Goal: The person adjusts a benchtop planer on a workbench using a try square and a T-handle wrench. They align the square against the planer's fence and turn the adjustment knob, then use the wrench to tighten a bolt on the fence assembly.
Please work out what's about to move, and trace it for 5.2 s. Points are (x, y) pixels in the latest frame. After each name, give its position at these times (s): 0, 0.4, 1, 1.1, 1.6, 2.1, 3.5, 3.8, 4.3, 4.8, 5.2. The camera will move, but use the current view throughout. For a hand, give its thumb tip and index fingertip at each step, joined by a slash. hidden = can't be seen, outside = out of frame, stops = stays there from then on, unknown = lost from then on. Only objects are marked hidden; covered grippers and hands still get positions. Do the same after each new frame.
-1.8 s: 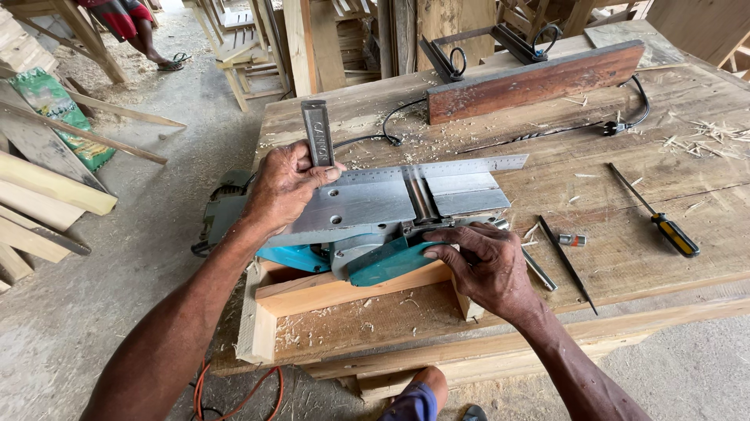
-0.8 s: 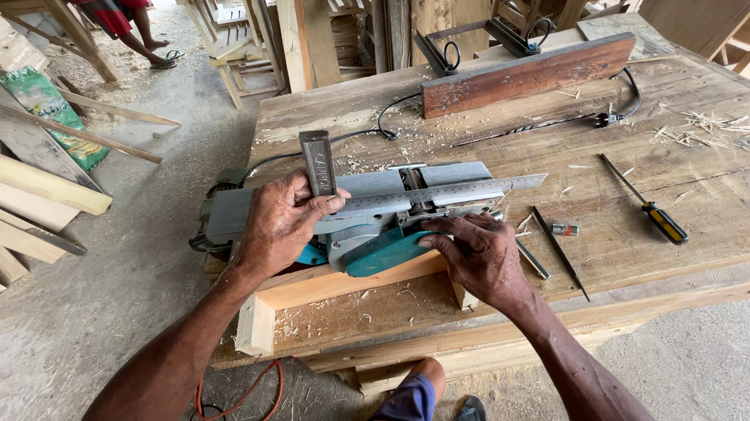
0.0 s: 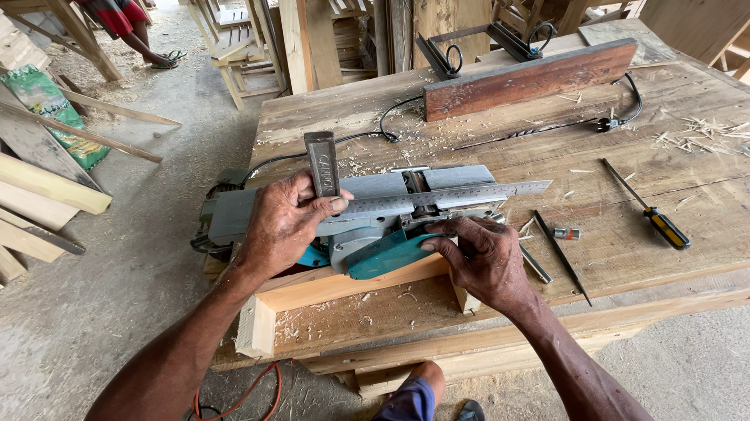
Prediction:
steel try square: (390, 205) (379, 164) (379, 169) (378, 169) (378, 168) (379, 170) (380, 169) (379, 169) (387, 191) (393, 203) (393, 203)
left hand: (337, 204)/(338, 192) (333, 161)/(330, 154) (334, 169)/(332, 156) (335, 168)/(334, 158) (335, 168)/(334, 158) (332, 169)/(329, 160) (335, 169)/(333, 159) (335, 168)/(332, 158) (335, 189)/(333, 178) (343, 202)/(343, 190) (344, 201)/(344, 189)

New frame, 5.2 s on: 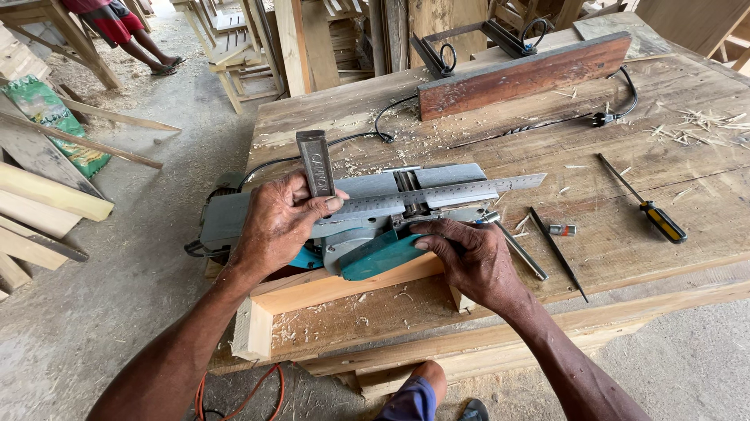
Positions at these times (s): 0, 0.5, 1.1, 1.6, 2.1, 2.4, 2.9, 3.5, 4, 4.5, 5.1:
steel try square: (384, 203) (384, 203) (385, 203) (384, 205) (381, 203) (382, 202) (380, 203) (381, 202) (381, 203) (383, 203) (375, 179)
left hand: (335, 203)/(335, 191) (335, 203)/(333, 192) (334, 204)/(334, 191) (337, 205)/(337, 195) (334, 203)/(334, 192) (333, 205)/(332, 193) (333, 204)/(332, 193) (334, 204)/(332, 195) (336, 205)/(333, 194) (336, 205)/(335, 195) (331, 186)/(330, 179)
right hand: (422, 243)/(414, 232) (422, 244)/(419, 233) (422, 242)/(416, 231) (469, 192)/(472, 172) (467, 194)/(466, 186) (470, 192)/(469, 188) (467, 192)/(466, 187) (466, 192)/(465, 186) (467, 191)/(466, 188) (469, 191)/(468, 188) (461, 175)/(457, 173)

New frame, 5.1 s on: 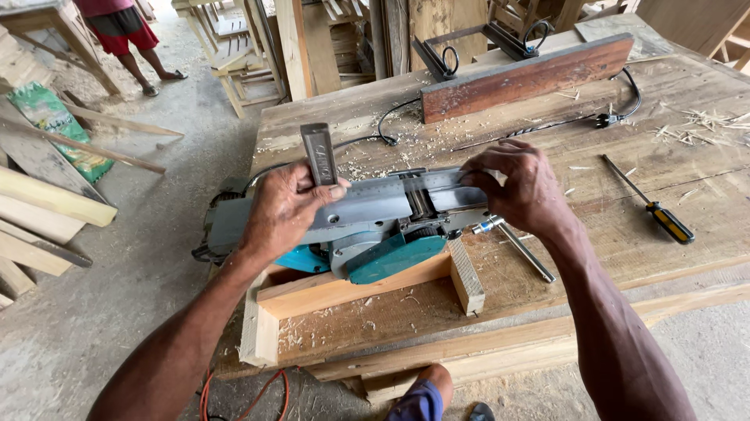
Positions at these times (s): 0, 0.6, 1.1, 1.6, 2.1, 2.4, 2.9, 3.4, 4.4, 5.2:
steel try square: (382, 184) (377, 175) (376, 175) (376, 174) (375, 175) (375, 175) (376, 174) (380, 174) (377, 175) (543, 196)
left hand: (338, 191)/(337, 184) (333, 177)/(332, 168) (333, 177)/(331, 166) (334, 176)/(331, 167) (333, 177)/(331, 167) (333, 178)/(331, 167) (335, 176)/(331, 168) (335, 176)/(331, 168) (334, 171)/(332, 162) (416, 275)/(428, 250)
right hand: (467, 178)/(463, 176) (458, 169)/(450, 164) (455, 167)/(450, 161) (455, 166)/(450, 161) (455, 165)/(450, 160) (455, 166)/(450, 162) (460, 177)/(458, 156) (426, 254)/(422, 236) (443, 221)/(444, 188) (561, 204)/(566, 192)

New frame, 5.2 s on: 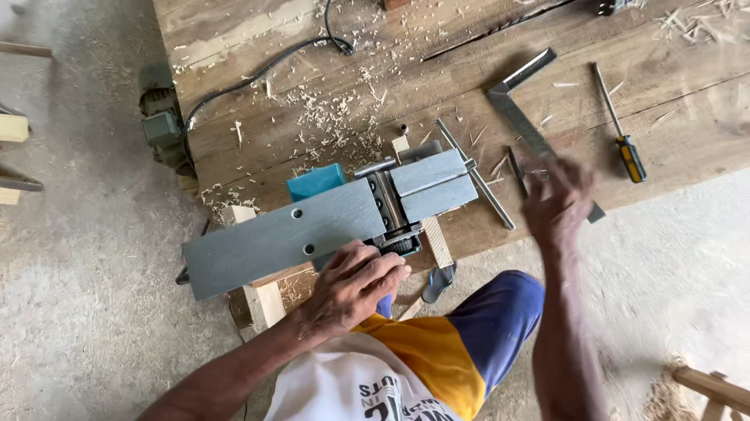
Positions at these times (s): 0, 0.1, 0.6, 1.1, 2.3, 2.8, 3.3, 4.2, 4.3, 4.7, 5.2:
chrome T-handle socket wrench: (473, 172) (473, 172) (462, 150) (511, 174) (420, 203) (437, 196) (427, 200) (436, 211) (440, 219) (433, 222) (412, 229)
right hand: (533, 162)/(540, 151) (490, 188)/(491, 170) (431, 152)/(457, 143) (481, 167)/(484, 160) (392, 200)/(383, 183) (403, 190)/(414, 194) (402, 196)/(386, 159) (434, 197)/(404, 185) (443, 195)/(409, 193) (418, 196)/(409, 192) (410, 216)/(420, 199)

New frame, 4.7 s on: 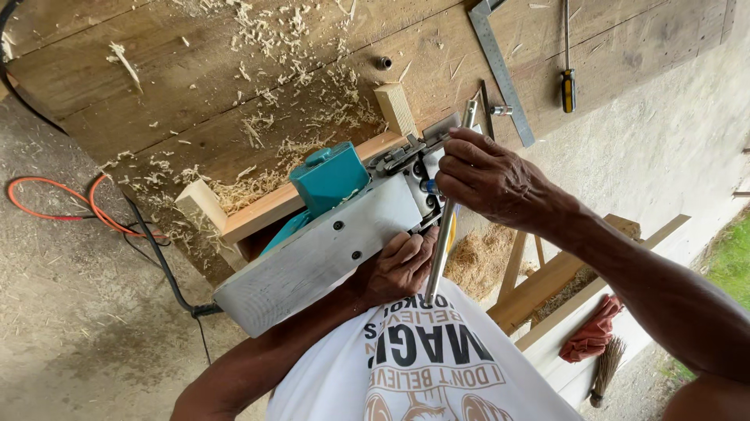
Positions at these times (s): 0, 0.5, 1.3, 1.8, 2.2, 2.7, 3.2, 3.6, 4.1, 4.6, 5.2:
chrome T-handle socket wrench: (451, 196) (432, 203) (435, 186) (444, 188) (424, 183) (422, 162) (427, 166) (437, 153) (459, 164) (432, 171) (443, 175)
left hand: (425, 261)/(429, 239) (424, 261)/(434, 240) (420, 252)/(432, 218) (414, 254)/(425, 219) (419, 252)/(428, 217) (415, 251)/(425, 219) (390, 83)/(387, 71) (465, 51)/(458, 49) (450, 111)/(451, 91) (408, 166)/(405, 153) (372, 192)/(381, 148)
right hand: (447, 181)/(444, 182) (442, 203)/(456, 191) (437, 184)/(441, 169) (443, 177)/(428, 165) (430, 180)/(433, 165) (412, 185)/(425, 160) (419, 188)/(409, 175) (419, 162)/(416, 166) (451, 176)/(456, 159) (438, 185)/(436, 165) (439, 188)/(437, 161)

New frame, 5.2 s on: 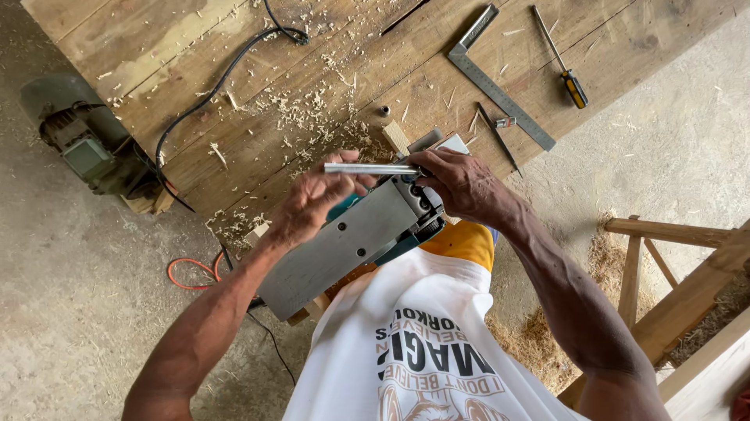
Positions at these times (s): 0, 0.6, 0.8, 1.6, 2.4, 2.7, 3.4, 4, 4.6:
chrome T-handle socket wrench: (416, 171) (416, 171) (422, 171) (413, 169) (422, 177) (418, 173) (439, 196) (431, 200) (433, 193)
left hand: (351, 188)/(360, 159) (377, 167)/(384, 164) (373, 169)/(381, 165) (367, 148)/(375, 152) (380, 135)/(387, 110) (392, 132)/(391, 114) (407, 170)/(406, 155) (403, 176)/(406, 157) (400, 156)/(402, 157)
right hand: (416, 182)/(408, 161) (418, 181)/(413, 158) (428, 180)/(421, 158) (429, 185)/(437, 191) (442, 203)/(435, 186) (431, 198)/(431, 205) (433, 205)/(436, 192) (430, 209)/(423, 198) (425, 203)/(434, 206)

